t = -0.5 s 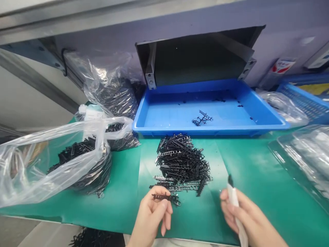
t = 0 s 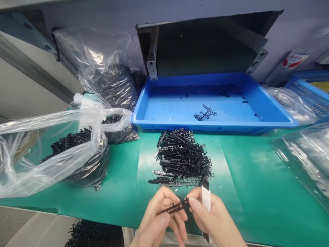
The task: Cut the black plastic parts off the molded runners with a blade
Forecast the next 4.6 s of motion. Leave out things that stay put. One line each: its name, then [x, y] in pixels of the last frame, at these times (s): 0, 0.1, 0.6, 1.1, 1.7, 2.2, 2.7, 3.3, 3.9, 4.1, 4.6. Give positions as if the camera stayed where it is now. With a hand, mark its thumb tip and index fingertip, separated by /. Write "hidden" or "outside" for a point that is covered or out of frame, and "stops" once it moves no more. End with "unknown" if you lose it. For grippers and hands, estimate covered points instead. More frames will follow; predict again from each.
white utility knife: [206, 204] [207, 201] [208, 214] [187, 209] [187, 209] [185, 207] [209, 190] [221, 206] [213, 197] [209, 200] [195, 213]
bunch of black plastic parts: [175, 207] [178, 210] [178, 200] [177, 200] [178, 200] [176, 201] [173, 202] [172, 197] [172, 197] [172, 195] [165, 189]
left hand: [170, 207]/[177, 205] [178, 210]/[180, 211] [177, 200]/[183, 207] [179, 199]/[182, 201] [182, 200]/[183, 204] [177, 202]/[178, 208] [177, 202]/[181, 206] [178, 190]/[186, 184] [187, 198]/[191, 203] [188, 200]/[188, 208] [175, 186]/[176, 179]
right hand: [186, 196]/[190, 209] [183, 202]/[190, 213] [199, 209]/[194, 216] [188, 212]/[177, 192] [190, 212]/[178, 193] [188, 213]/[178, 195] [201, 185]/[208, 198] [205, 206]/[207, 211] [204, 196]/[194, 177] [198, 197]/[189, 182] [185, 186]/[188, 197]

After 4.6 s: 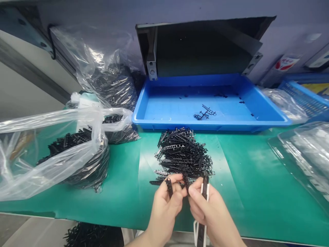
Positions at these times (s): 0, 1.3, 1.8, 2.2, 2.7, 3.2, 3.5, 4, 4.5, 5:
white utility knife: [203, 209] [192, 193] [199, 194] [187, 195] [191, 189] [196, 188] [184, 196] [183, 197] [196, 194] [196, 193]
bunch of black plastic parts: [169, 187] [175, 188] [137, 184] [153, 193] [164, 215] [155, 197] [157, 197] [159, 198] [139, 189] [161, 198]
left hand: [179, 184]/[179, 178] [186, 188]/[182, 187] [147, 179]/[147, 180] [154, 186]/[157, 186] [164, 197]/[164, 200] [174, 193]/[174, 188] [175, 193]/[173, 188] [175, 191]/[173, 191] [152, 180]/[148, 183] [166, 194]/[168, 197]
right hand: [189, 184]/[192, 195] [196, 194]/[179, 183] [190, 191]/[184, 184] [180, 191]/[176, 188] [177, 188]/[173, 188] [187, 191]/[177, 177] [185, 199]/[172, 185] [185, 199]/[171, 184] [186, 191]/[181, 182] [184, 187]/[180, 185]

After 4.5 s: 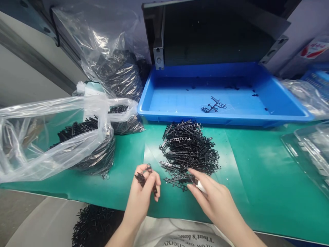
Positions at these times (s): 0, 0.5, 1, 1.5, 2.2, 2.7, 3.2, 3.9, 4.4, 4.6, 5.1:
white utility knife: [201, 187] [200, 185] [204, 181] [191, 191] [189, 191] [201, 186] [205, 192] [193, 189] [194, 190] [193, 189] [211, 182]
bunch of black plastic parts: [144, 178] [165, 188] [161, 201] [165, 188] [167, 187] [153, 179] [171, 187] [169, 184] [171, 185] [172, 185] [168, 180]
left hand: [157, 171]/[153, 173] [170, 185]/[172, 187] [181, 204]/[172, 200] [180, 187]/[179, 182] [179, 185]/[178, 184] [162, 174]/[160, 180] [184, 184]/[186, 184] [184, 182]/[183, 182] [187, 185]/[184, 186] [187, 187]/[183, 187] [182, 178]/[180, 187]
right hand: [191, 183]/[185, 174] [188, 179]/[184, 178] [188, 181]/[184, 178] [192, 193]/[179, 178] [189, 192]/[177, 179] [197, 182]/[192, 178] [190, 187]/[189, 189] [194, 189]/[181, 179] [196, 190]/[182, 178] [196, 190]/[182, 178] [201, 175]/[200, 164]

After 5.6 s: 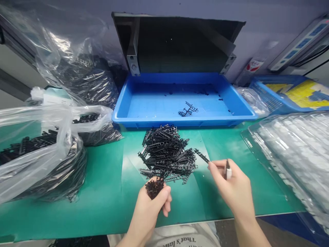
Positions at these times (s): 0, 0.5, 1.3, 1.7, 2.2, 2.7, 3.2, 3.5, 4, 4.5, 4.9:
white utility knife: [228, 172] [194, 202] [186, 183] [182, 193] [179, 194] [194, 169] [216, 183] [203, 191] [189, 196] [182, 185] [178, 193]
bunch of black plastic parts: [154, 187] [156, 184] [158, 191] [157, 191] [156, 192] [151, 192] [151, 186] [158, 183] [147, 183] [152, 189] [152, 190]
black plastic ladder-shaped part: hidden hidden hidden hidden hidden hidden [188, 172] [184, 189] [169, 184] [166, 187] [169, 188]
left hand: [170, 184]/[169, 191] [170, 179]/[168, 176] [176, 190]/[176, 198] [174, 190]/[176, 200] [173, 190]/[172, 201] [167, 188]/[166, 197] [166, 179]/[165, 181] [173, 181]/[170, 180] [157, 177]/[157, 175] [168, 187]/[169, 188] [167, 191]/[166, 195]
right hand: [208, 164]/[209, 170] [178, 196]/[179, 199] [183, 186]/[172, 174] [182, 193]/[169, 184] [179, 194]/[167, 182] [182, 166]/[178, 157] [195, 170]/[190, 168] [188, 173]/[185, 176] [169, 191]/[175, 199] [177, 189]/[167, 178] [178, 195]/[166, 183]

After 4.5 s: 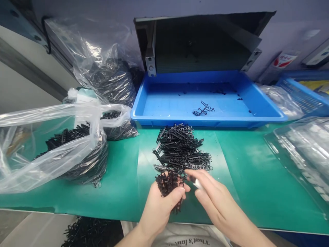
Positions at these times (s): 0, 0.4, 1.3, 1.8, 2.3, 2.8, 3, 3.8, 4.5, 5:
white utility knife: [197, 184] [193, 192] [191, 186] [197, 184] [203, 182] [211, 180] [217, 181] [207, 183] [193, 190] [191, 190]
left hand: [184, 184]/[184, 186] [182, 188]/[181, 192] [185, 184]/[185, 190] unknown
right hand: [193, 187]/[182, 176] [193, 194]/[181, 180] [197, 193]/[183, 179] unknown

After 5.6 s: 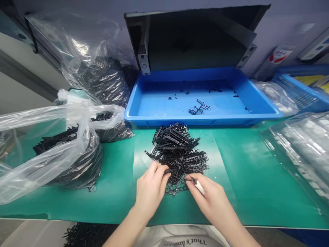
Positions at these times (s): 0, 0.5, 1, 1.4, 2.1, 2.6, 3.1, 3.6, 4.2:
white utility knife: [199, 187] [202, 186] [188, 191] [187, 191] [203, 188] [197, 192] [195, 193] [189, 197] [186, 196]
bunch of black plastic parts: [168, 172] [174, 193] [173, 186] [173, 186] [150, 184] [143, 176] [164, 189] [165, 190] [165, 191]
left hand: [167, 172]/[169, 170] [185, 195]/[182, 190] [181, 188]/[179, 183] [180, 187]/[181, 184] [160, 179]/[157, 183] [157, 174]/[157, 181] [181, 191]/[178, 187] [180, 192]/[178, 191] [180, 187]/[175, 194]
right hand: [190, 179]/[185, 178] [184, 181]/[181, 184] [189, 192]/[175, 179] [189, 191]/[176, 178] [194, 186]/[188, 174] [196, 189]/[182, 183] [192, 194]/[180, 180] [189, 198]/[175, 185] [187, 197]/[175, 182]

